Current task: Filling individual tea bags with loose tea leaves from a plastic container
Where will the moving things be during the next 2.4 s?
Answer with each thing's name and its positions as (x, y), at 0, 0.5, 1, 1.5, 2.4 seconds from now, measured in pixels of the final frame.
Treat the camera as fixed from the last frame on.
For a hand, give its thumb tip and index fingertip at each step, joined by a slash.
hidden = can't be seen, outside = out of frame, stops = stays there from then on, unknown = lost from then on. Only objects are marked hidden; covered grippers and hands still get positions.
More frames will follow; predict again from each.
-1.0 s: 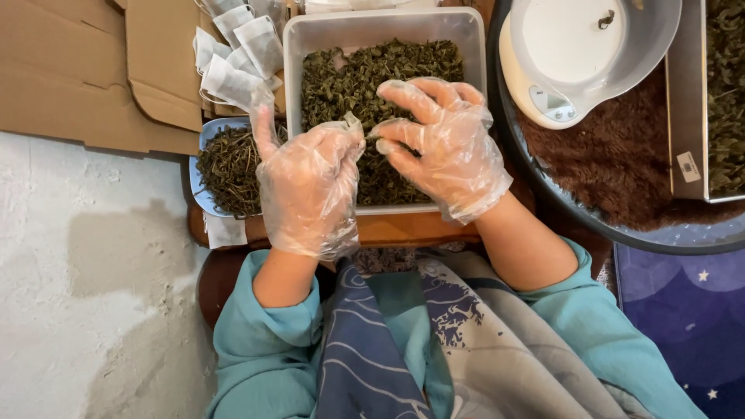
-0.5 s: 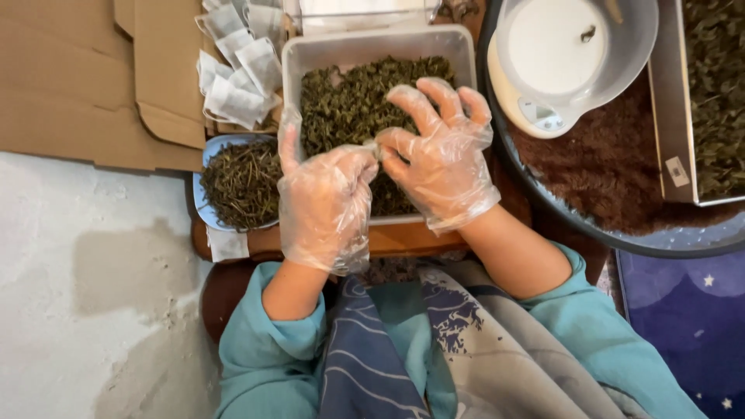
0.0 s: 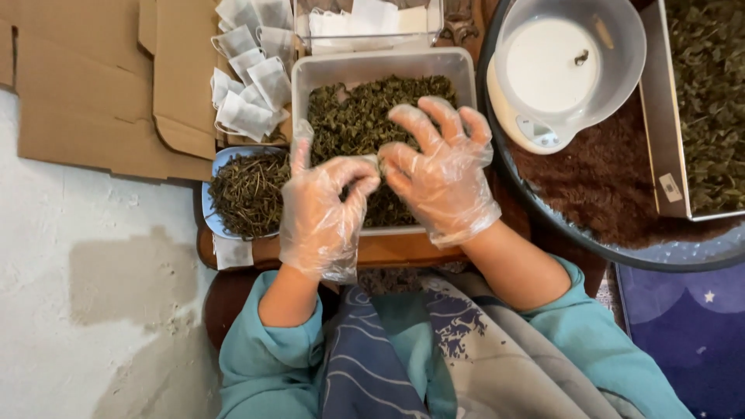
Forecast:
small dried tea leaf sprig: (378, 166) (363, 169) (352, 157) (372, 165) (381, 171)
left hand: (372, 175)/(371, 183) (363, 161)/(358, 169) (355, 156)/(351, 165) (368, 170)/(371, 168) (377, 176)/(379, 174)
right hand: (391, 147)/(392, 163) (369, 181)/(379, 179) (380, 167)/(378, 162) (374, 172)/(374, 167) (387, 172)/(393, 182)

